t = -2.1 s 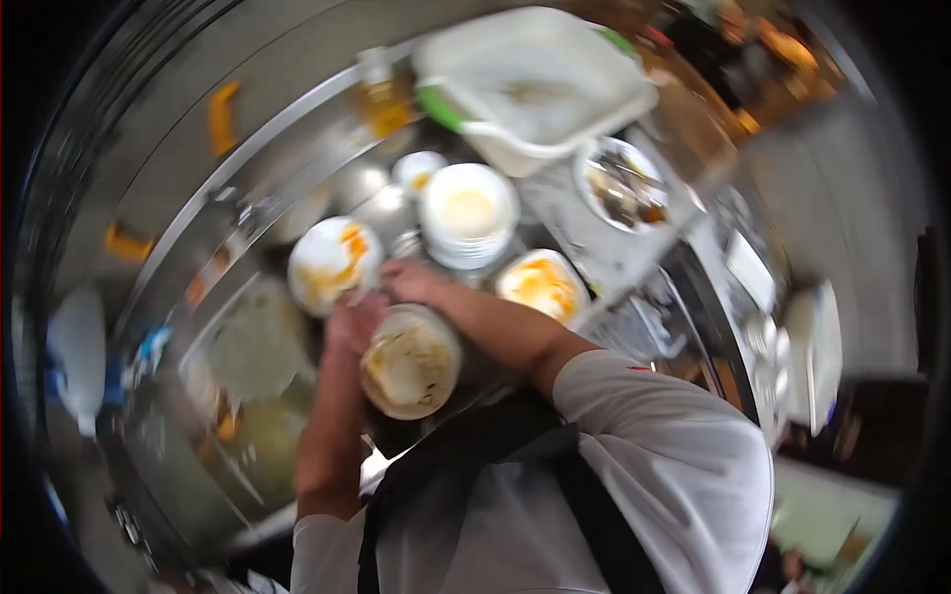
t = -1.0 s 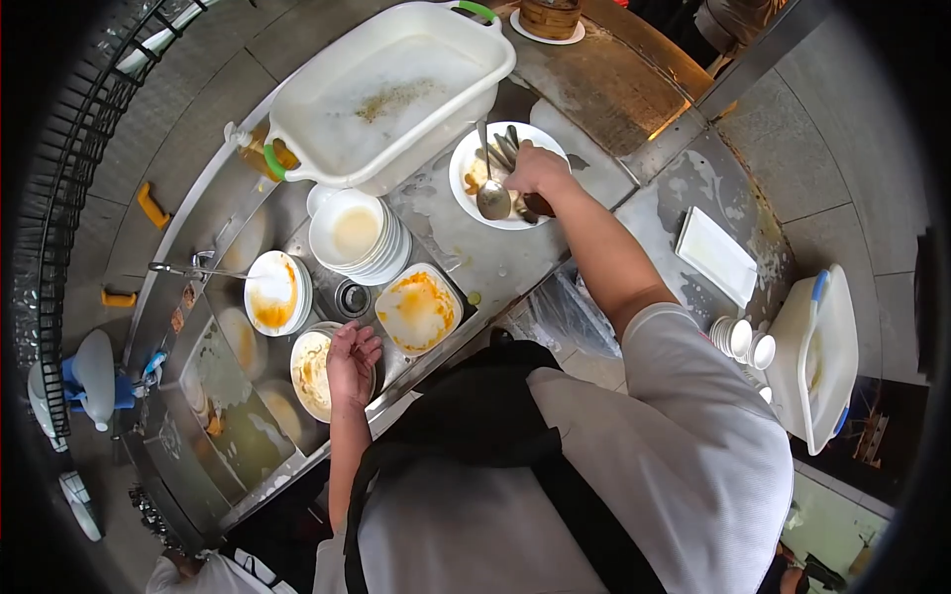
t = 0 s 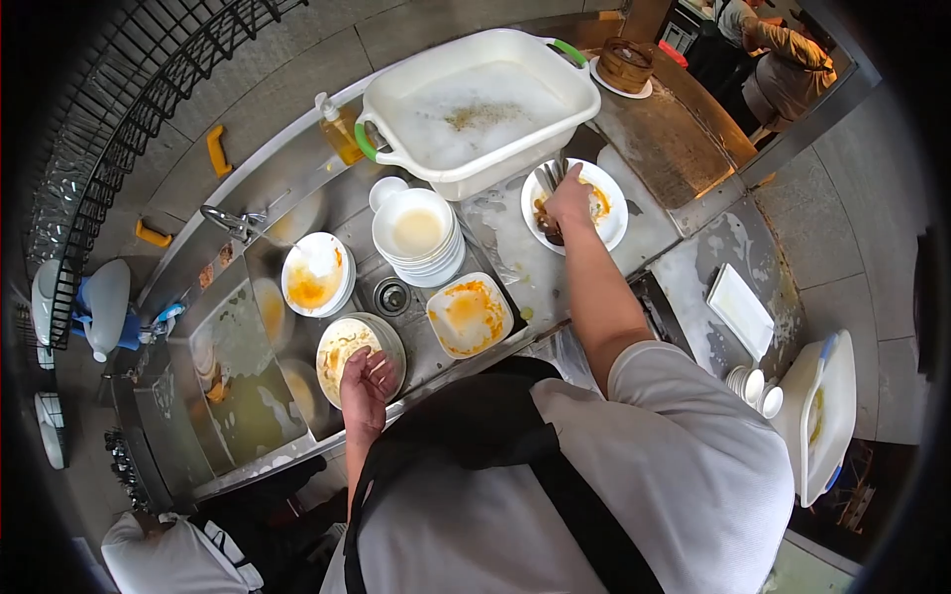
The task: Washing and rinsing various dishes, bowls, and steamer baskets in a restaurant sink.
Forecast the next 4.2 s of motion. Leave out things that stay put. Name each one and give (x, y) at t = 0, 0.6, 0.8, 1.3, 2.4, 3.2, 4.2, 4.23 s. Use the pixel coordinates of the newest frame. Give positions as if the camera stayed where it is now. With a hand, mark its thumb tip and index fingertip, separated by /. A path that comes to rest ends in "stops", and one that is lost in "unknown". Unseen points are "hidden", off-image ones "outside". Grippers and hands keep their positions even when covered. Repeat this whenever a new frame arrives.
bunch of metal spoons: (550, 200) (544, 231) (454, 236) (299, 264) (297, 257) (299, 246) (298, 233) (310, 214)
left hand: (360, 356)/(368, 349) (484, 288)/(470, 242) (463, 303)/(460, 278) (332, 294)/(330, 284) (277, 233)/(287, 232) (281, 230)/(295, 229) (287, 216)/(295, 215) (287, 214)/(295, 214)
right hand: (556, 204)/(583, 167) (510, 280)/(511, 276) (443, 285)/(440, 275) (293, 271)/(297, 279) (297, 284)/(301, 275) (291, 263)/(299, 263) (304, 262)/(318, 266) (310, 244)/(325, 253)

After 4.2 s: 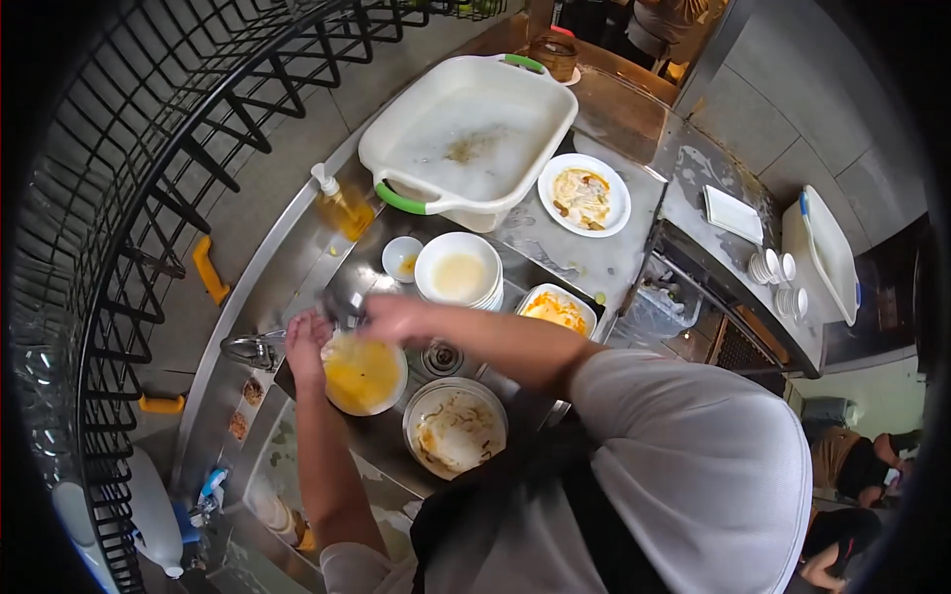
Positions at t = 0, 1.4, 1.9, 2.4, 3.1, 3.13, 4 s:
round white plate with sauce stains: (584, 196) (670, 319) (649, 316) (655, 309) (377, 358) (372, 357) (358, 368)
left hand: (299, 324)/(306, 319) (668, 318)/(660, 302) (651, 320)/(645, 311) (655, 321)/(647, 310) (438, 497)/(439, 482) (438, 489)/(440, 475) (420, 306)/(422, 306)
right hand: (359, 338)/(378, 340) (692, 280)/(675, 255) (653, 293)/(646, 279) (667, 292)/(660, 286) (403, 360)/(393, 339) (401, 362)/(391, 345) (558, 83)/(554, 84)

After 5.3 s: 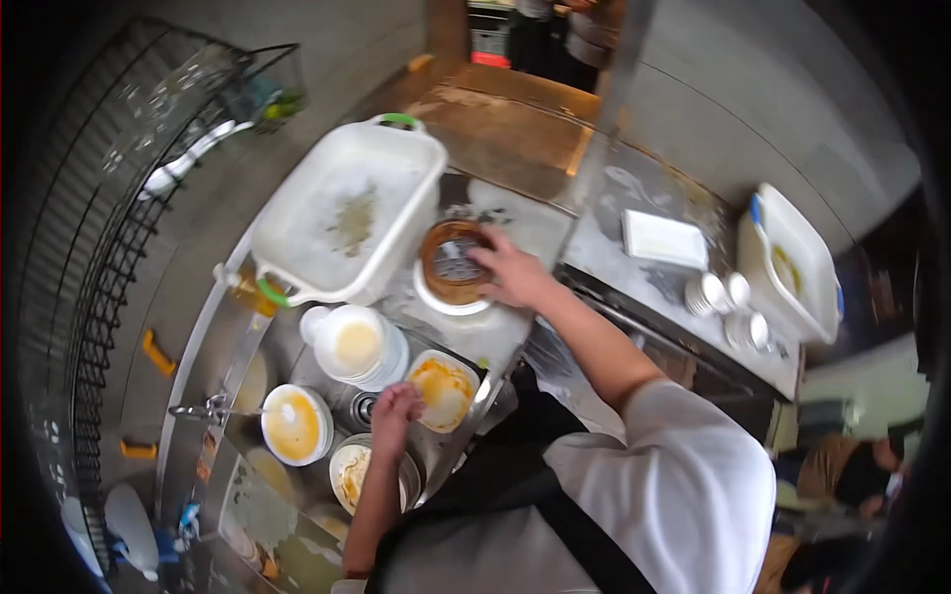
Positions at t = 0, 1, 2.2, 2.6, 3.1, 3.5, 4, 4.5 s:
round bamboo steamer basket: (458, 257) (653, 318) (403, 501) (315, 552) stops
round bamboo steamer basket: (456, 278) (456, 278) (456, 278) (435, 275) (433, 353) (585, 330) (543, 339) (506, 373)
round translucent steamer liner: (458, 258) (729, 267) hidden hidden hidden hidden hidden hidden
round translucent steamer liner: hidden (441, 277) (441, 277) (435, 270) (426, 351) (509, 329) (587, 307) (632, 305)
left hand: (405, 390)/(409, 387) (604, 364)/(594, 335) (431, 499)/(398, 489) (326, 535)/(308, 542) (394, 402)/(392, 383) (604, 370)/(600, 333) (565, 370)/(540, 340) (498, 397)/(478, 361)
right hand: (486, 290)/(473, 251) (745, 262)/(737, 248) (521, 266)/(506, 252) (473, 291)/(453, 281) (501, 367)/(480, 360) (592, 304)/(560, 304) (585, 294)/(575, 300) (647, 303)/(644, 292)

